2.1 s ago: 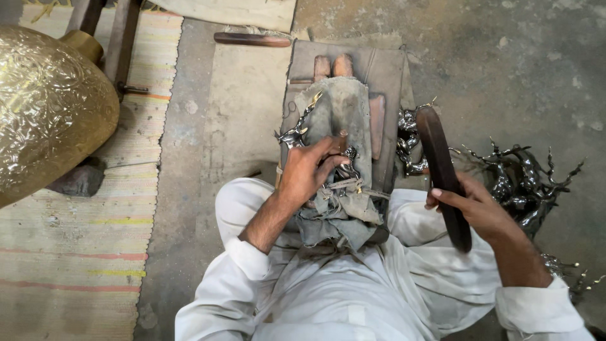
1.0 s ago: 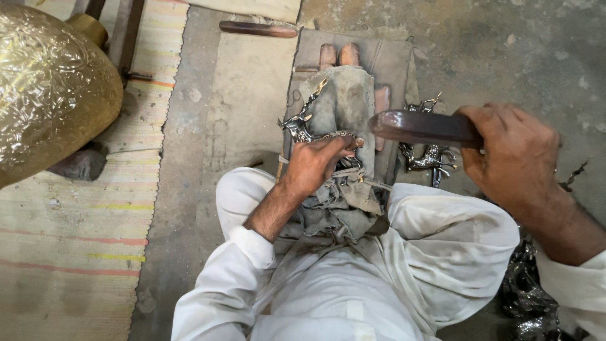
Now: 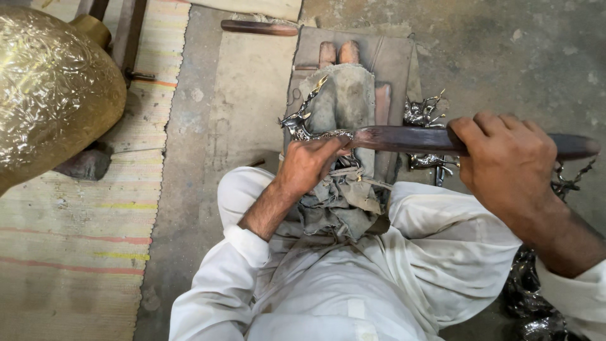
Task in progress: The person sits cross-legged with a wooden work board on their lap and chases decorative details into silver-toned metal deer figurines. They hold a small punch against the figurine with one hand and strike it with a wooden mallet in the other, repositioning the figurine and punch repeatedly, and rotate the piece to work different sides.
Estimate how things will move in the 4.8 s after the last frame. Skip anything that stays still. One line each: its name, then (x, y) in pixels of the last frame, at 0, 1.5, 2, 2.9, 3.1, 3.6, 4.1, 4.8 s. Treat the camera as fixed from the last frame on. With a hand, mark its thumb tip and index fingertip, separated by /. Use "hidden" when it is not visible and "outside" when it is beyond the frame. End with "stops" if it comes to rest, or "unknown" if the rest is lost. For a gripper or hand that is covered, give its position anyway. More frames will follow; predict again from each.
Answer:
long dark wooden mallet: (475, 141) (452, 132) (466, 135) (463, 133) (450, 132) (465, 133) (456, 125) (424, 127)
small metal punch: (345, 144) (341, 145) (337, 146) (330, 145) (334, 147) (329, 143) (326, 142) (307, 132)
left hand: (334, 155)/(345, 137) (320, 156)/(337, 140) (321, 155)/(335, 140) (316, 157)/(331, 139) (325, 154)/(329, 140) (324, 152)/(328, 137) (319, 151)/(326, 138) (320, 146)/(307, 132)
right hand: (465, 147)/(459, 125) (459, 144)/(452, 116) (463, 138)/(452, 120) (456, 137)/(443, 116) (454, 133)/(442, 117) (452, 138)/(441, 115) (449, 133)/(435, 108) (422, 149)/(425, 119)

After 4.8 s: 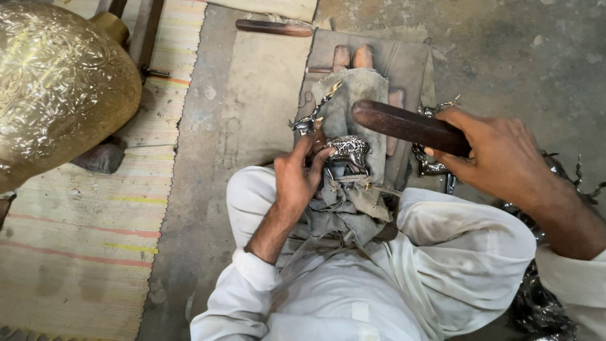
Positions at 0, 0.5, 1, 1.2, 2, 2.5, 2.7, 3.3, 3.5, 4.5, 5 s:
long dark wooden mallet: (437, 134) (454, 108) (440, 92) (437, 90) (426, 79) (438, 90) (427, 102) (423, 88) (424, 83) (425, 77) (441, 84)
small metal punch: (318, 134) (318, 141) (310, 143) (308, 143) (307, 145) (301, 145) (283, 130) (305, 126) (308, 125) (316, 126) (320, 131)
left hand: (330, 149)/(318, 134) (332, 152)/(318, 144) (326, 153)/(313, 146) (326, 155)/(313, 147) (327, 157)/(314, 147) (324, 156)/(313, 153) (307, 145)/(297, 134) (318, 142)/(312, 131) (318, 142)/(315, 133) (322, 148)/(315, 134) (329, 149)/(319, 138)
right hand: (434, 156)/(439, 126) (431, 121)/(413, 95) (420, 104)/(399, 81) (411, 99)/(395, 81) (403, 88)/(377, 69) (413, 103)/(392, 89) (413, 124)/(410, 101) (409, 103)/(392, 72) (410, 95)/(390, 72) (418, 90)/(401, 68) (422, 95)/(406, 73)

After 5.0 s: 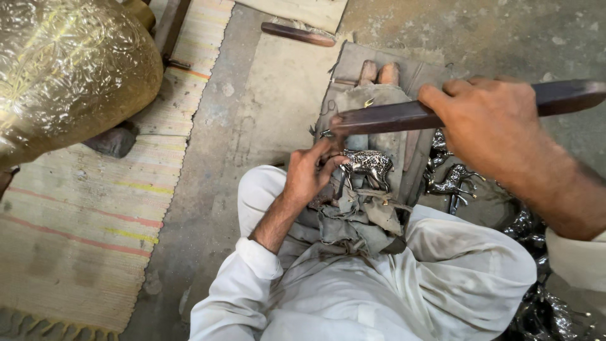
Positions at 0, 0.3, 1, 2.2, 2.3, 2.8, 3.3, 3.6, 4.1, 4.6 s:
long dark wooden mallet: (467, 109) (459, 108) (462, 106) (456, 104) (469, 123) (469, 128) (456, 144) (460, 153) (504, 161) (516, 166)
small metal punch: (337, 140) (338, 139) (346, 137) (350, 137) (353, 140) (355, 141) (328, 133) (371, 147) (372, 159) (378, 159)
left hand: (344, 159)/(336, 147) (343, 157)/(336, 141) (348, 158)/(344, 140) (352, 161)/(345, 143) (355, 163)/(348, 146) (353, 164)/(349, 147) (343, 157)/(335, 146) (373, 169)/(366, 155) (377, 171)/(373, 157) (373, 169)/(372, 157)
right hand: (446, 117)/(435, 94) (450, 121)/(436, 98) (446, 123)/(441, 93) (452, 135)/(450, 104) (454, 135)/(449, 105) (456, 140)/(449, 112) (446, 163)/(449, 140) (449, 169)/(458, 152) (490, 168)/(487, 145) (495, 168)/(497, 151)

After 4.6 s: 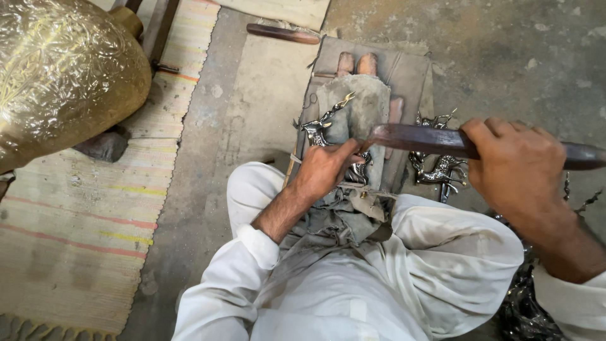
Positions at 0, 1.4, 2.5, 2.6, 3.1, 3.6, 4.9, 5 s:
long dark wooden mallet: (492, 147) (475, 137) (476, 145) (477, 143) (475, 144) (470, 143) (440, 144) (435, 143)
small metal punch: (362, 149) (358, 148) (348, 149) (347, 148) (344, 150) (346, 145) (303, 118) (306, 121)
left hand: (357, 158)/(356, 147) (338, 166)/(355, 144) (332, 160)/(348, 144) (331, 159)/(347, 145) (332, 158)/(345, 146) (331, 161)/(342, 143) (317, 141)/(308, 128) (319, 143)/(308, 132)
right hand: (474, 151)/(474, 133) (474, 155)/(472, 130) (463, 154)/(457, 129) (462, 151)/(457, 129) (464, 155)/(456, 132) (459, 154)/(454, 126) (434, 160)/(440, 141) (423, 160)/(435, 146)

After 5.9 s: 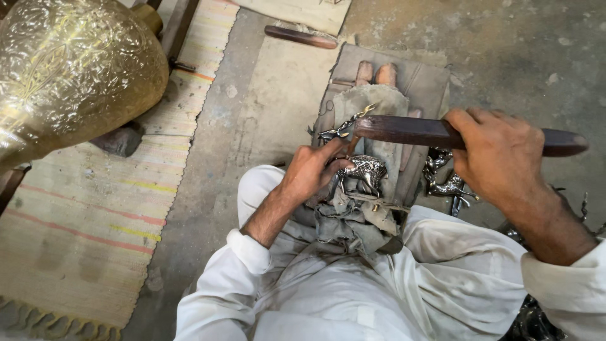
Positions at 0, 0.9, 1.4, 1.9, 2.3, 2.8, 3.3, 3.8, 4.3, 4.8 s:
long dark wooden mallet: (471, 135) (457, 128) (450, 125) (444, 109) (457, 121) (434, 247) (428, 239) stops
small metal punch: (351, 147) (349, 145) (338, 131) (341, 135) (324, 126) (296, 144) (305, 139) (277, 164) (330, 190) (345, 204)
grey cloth tie cord: (365, 198) (365, 198) (365, 198) (365, 198) (365, 198) (358, 198) (353, 195) (345, 193) (366, 195) (369, 206)
left hand: (351, 165)/(346, 145) (345, 158)/(344, 145) (341, 152)/(337, 134) (338, 151)/(337, 133) (335, 141)/(331, 129) (297, 151)/(303, 147) (315, 122)/(313, 136) (288, 169)/(293, 160) (341, 209)/(335, 182) (350, 212)/(343, 201)
right hand: (457, 146)/(455, 123) (459, 151)/(457, 125) (441, 137)/(444, 112) (435, 123)/(430, 95) (445, 138)/(439, 115) (433, 240)/(441, 228) (373, 213)/(387, 207) (372, 213)/(383, 215) (391, 204)/(389, 215) (403, 220)/(407, 229)

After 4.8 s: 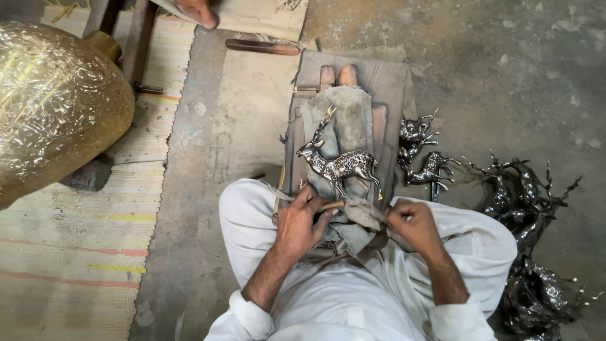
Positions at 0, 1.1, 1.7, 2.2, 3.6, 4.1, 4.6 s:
small metal punch: (329, 206) (330, 252) (290, 190) (280, 209) (233, 157) (228, 146) hidden
grey cloth tie cord: (352, 205) (350, 229) (330, 212) (310, 214) (307, 189) (300, 187) (316, 192)
left hand: (335, 213)/(326, 203) (322, 254)/(323, 246) (295, 194)/(294, 174) (284, 211)/(279, 211) (245, 159)/(244, 149) (246, 136)/(243, 147) (318, 170)/(321, 160)
right hand: (387, 212)/(392, 221) (381, 206)/(387, 203) (379, 141)/(375, 135) (325, 236)/(321, 204) (354, 206)/(365, 197) (352, 211)/(363, 205) (352, 209)/(365, 196)

